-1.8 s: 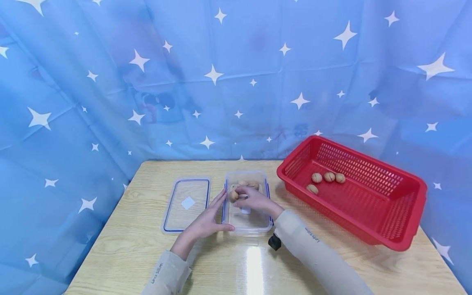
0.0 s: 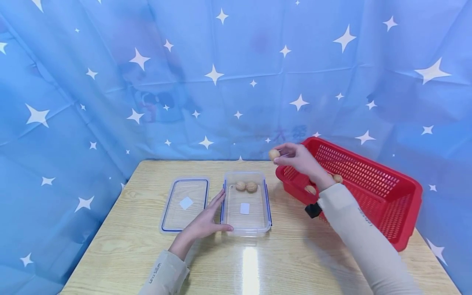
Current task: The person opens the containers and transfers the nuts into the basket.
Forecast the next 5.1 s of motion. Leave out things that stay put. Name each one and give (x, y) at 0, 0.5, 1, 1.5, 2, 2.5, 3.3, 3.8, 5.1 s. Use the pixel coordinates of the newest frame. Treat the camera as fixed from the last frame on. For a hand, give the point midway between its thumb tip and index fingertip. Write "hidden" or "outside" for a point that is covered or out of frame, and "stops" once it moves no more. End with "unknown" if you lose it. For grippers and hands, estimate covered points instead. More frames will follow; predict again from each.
light brown walnut: (274, 155) (309, 151) (323, 170) (321, 184) (322, 191) stops
light brown walnut: (240, 186) (240, 186) (240, 186) (240, 186) (240, 186) (240, 186) (240, 186) (240, 186) (232, 199)
right hand: (280, 155) (316, 149) (330, 170) (328, 185) (328, 191) (331, 182) (288, 166) (258, 185) (236, 199)

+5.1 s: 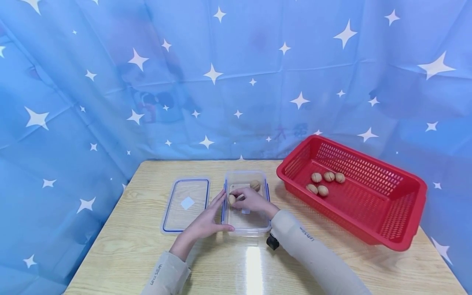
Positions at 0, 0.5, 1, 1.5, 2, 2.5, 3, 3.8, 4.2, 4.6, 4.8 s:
light brown walnut: (232, 199) (231, 201) (232, 196) (246, 172) (286, 147) (323, 152) (333, 174) (334, 192) stops
right hand: (237, 198) (235, 203) (236, 197) (251, 173) (292, 149) (329, 152) (340, 175) (342, 192) (345, 190) (349, 181) (349, 177)

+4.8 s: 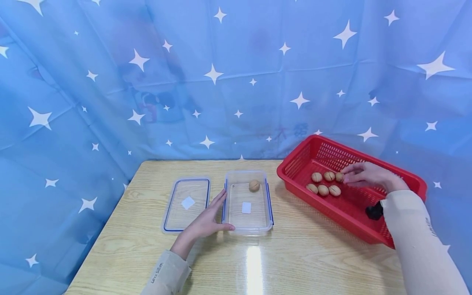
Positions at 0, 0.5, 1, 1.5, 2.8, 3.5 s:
light brown walnut: (254, 186) (254, 186) (254, 186) hidden (233, 219) (242, 191)
right hand: (349, 177) (336, 164) (282, 166) (253, 181) (238, 221) (248, 189)

